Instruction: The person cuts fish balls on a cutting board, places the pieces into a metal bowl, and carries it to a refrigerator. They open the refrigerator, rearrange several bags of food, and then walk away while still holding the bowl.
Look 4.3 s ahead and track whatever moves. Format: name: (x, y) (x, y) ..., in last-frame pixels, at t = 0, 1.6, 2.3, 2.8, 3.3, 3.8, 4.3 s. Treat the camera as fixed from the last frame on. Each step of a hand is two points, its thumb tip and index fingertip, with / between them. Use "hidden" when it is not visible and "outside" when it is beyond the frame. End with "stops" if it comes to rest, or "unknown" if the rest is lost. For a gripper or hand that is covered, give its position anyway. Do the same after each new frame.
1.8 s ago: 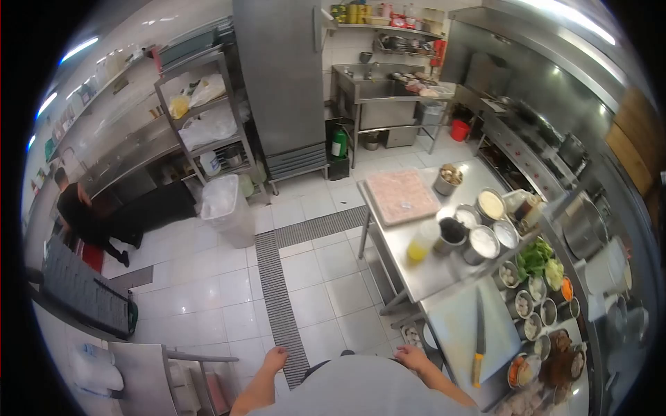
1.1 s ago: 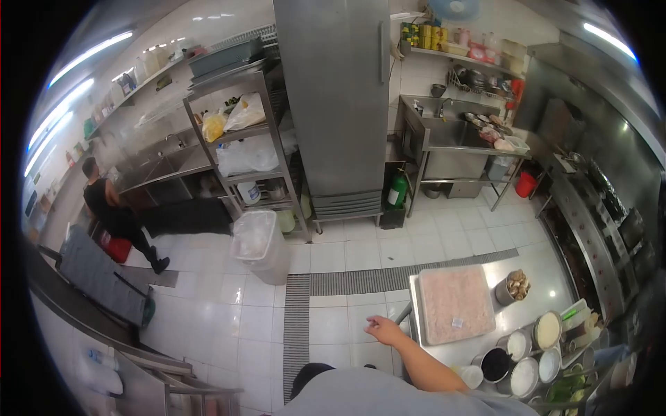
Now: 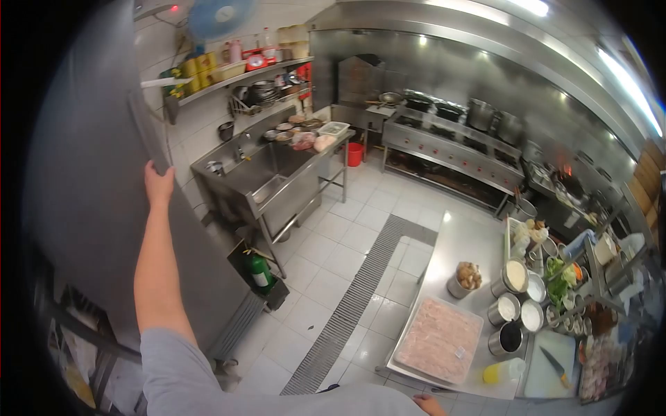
steel refrigerator door: (114, 208) (119, 242) (186, 240) hidden hidden hidden (520, 369)
left hand: (170, 163)/(152, 157) (174, 296)/(169, 285) (269, 278)/(268, 265) unknown
right hand: (409, 397)/(411, 395) outside/(429, 410) outside outside outside outside outside

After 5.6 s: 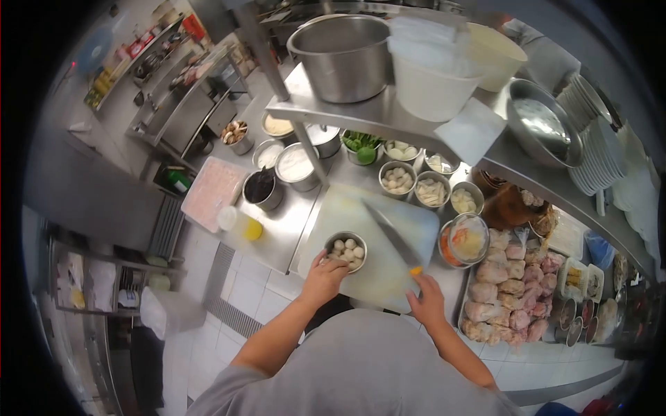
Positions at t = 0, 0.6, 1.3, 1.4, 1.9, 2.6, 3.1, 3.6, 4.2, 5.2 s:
knife with yellow handle: (398, 241) (296, 201) (296, 201) (296, 201) (361, 229) (404, 278) (407, 273) (402, 265) (407, 280) (395, 263)
small steel bowl: (346, 252) (359, 232) (409, 238) (414, 237) (424, 242) stops
batch of white fish balls: (347, 252) (341, 246) (335, 238) (338, 235) (350, 234) (356, 254) (347, 243) stops
left hand: (343, 272)/(347, 268) (338, 270)/(319, 224) (355, 266)/(350, 230) (358, 266)/(357, 234) (355, 271)/(351, 238) (364, 240)/(369, 232) (386, 254)/(390, 244) (394, 261)/(393, 236) (392, 260)/(391, 243) (391, 253)/(390, 240)
right hand: (409, 287)/(411, 274) (363, 238)/(374, 210) (415, 233)/(434, 230) (432, 231)/(440, 232) (426, 277)/(438, 265) (417, 306)/(422, 289) (412, 311)/(420, 294) (412, 308)/(421, 291) (421, 328)/(430, 318) (418, 313)/(430, 311)

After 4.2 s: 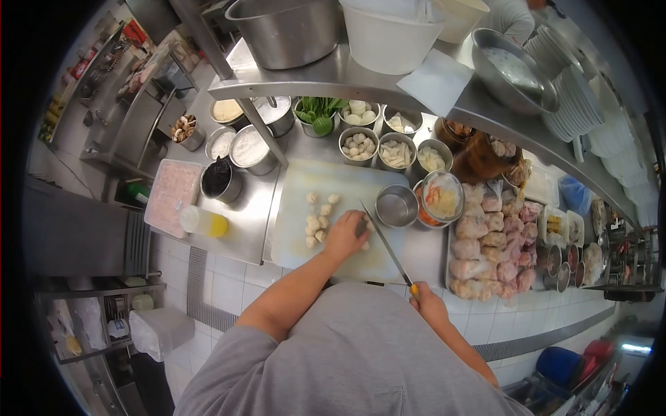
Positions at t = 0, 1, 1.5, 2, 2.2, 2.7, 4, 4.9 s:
knife with yellow handle: (389, 250) (373, 233) (368, 220) (387, 215) (401, 212) (418, 219) (403, 247) (389, 248)
left hand: (367, 230)/(363, 213) (364, 223)/(360, 210) (364, 223)/(360, 209) (369, 224)/(362, 196) (371, 223)/(370, 205) (374, 161)/(367, 148) (337, 198)/(337, 184) (360, 222)/(359, 214)
right hand: (410, 295)/(416, 284) (404, 281)/(415, 276) (398, 270)/(408, 265) (400, 268)/(407, 259) (407, 271)/(415, 261) (412, 276)/(420, 267) (406, 292)/(415, 281) (408, 290)/(417, 283)

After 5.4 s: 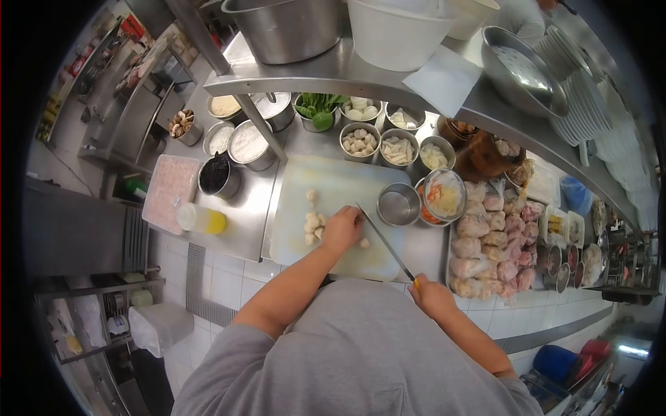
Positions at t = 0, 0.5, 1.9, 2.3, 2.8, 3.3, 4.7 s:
knife with yellow handle: (389, 246) (374, 225) (382, 245) (364, 228) (401, 239) (411, 247) (395, 259)
left hand: (359, 217)/(360, 213) (359, 219)/(359, 213) (355, 226)/(355, 223) (353, 226)/(353, 223) (371, 219)/(370, 201) (367, 144)/(359, 133) (345, 221)/(345, 200)
right hand: (411, 286)/(420, 282) (393, 262)/(401, 258) (407, 282)/(416, 278) (387, 261)/(395, 258) (410, 283)/(417, 275) (415, 291)/(424, 283) (411, 303)/(418, 296)

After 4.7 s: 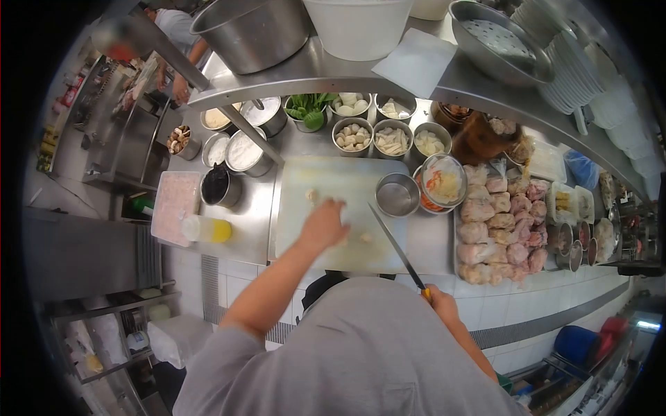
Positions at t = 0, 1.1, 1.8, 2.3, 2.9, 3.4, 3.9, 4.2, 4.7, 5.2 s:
knife with yellow handle: (400, 251) (393, 243) (390, 249) (384, 243) (375, 233) (394, 220) (414, 214) (411, 222) (386, 230) (385, 234)
left hand: (345, 217)/(342, 196) (368, 234)/(362, 212) (366, 231)/(363, 218) (364, 231)/(361, 221) (365, 231)/(360, 219) (376, 225)/(374, 208) (365, 147)/(356, 141) (338, 161)/(329, 141) (337, 209)/(338, 196) (347, 222)/(346, 210)
right hand: (420, 294)/(426, 287) (413, 284)/(422, 279) (413, 288)/(424, 287) (408, 280)/(419, 280) (396, 266)/(406, 263) (410, 263)/(417, 255) (421, 265)/(427, 257) (417, 269)/(425, 262) (404, 271)/(415, 263) (404, 277)/(414, 271)

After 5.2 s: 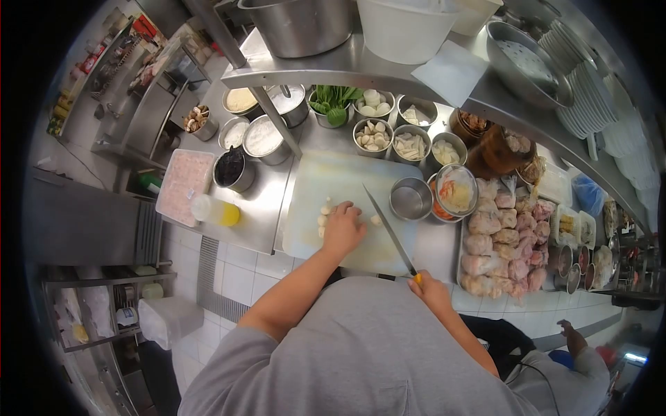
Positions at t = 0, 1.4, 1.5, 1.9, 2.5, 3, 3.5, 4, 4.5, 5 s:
knife with yellow handle: (394, 236) (383, 222) (387, 227) (390, 245) (392, 257) (391, 257) (372, 236) (391, 272) (403, 264) (395, 265)
left hand: (359, 220)/(359, 208) (369, 230)/(367, 212) (362, 236)/(357, 214) (361, 233)/(361, 222) (361, 232)/(358, 226) (361, 232)/(358, 226) (361, 233)/(359, 227) (340, 232)/(341, 219) (347, 229)/(347, 217) (357, 240)/(354, 227)
right hand: (409, 280)/(419, 275) (402, 261)/(409, 260) (405, 269)/(413, 267) (412, 286)/(422, 283) (416, 293)/(425, 290) (416, 290)/(426, 291) (392, 269)/(404, 266) (422, 303)/(428, 299) stops

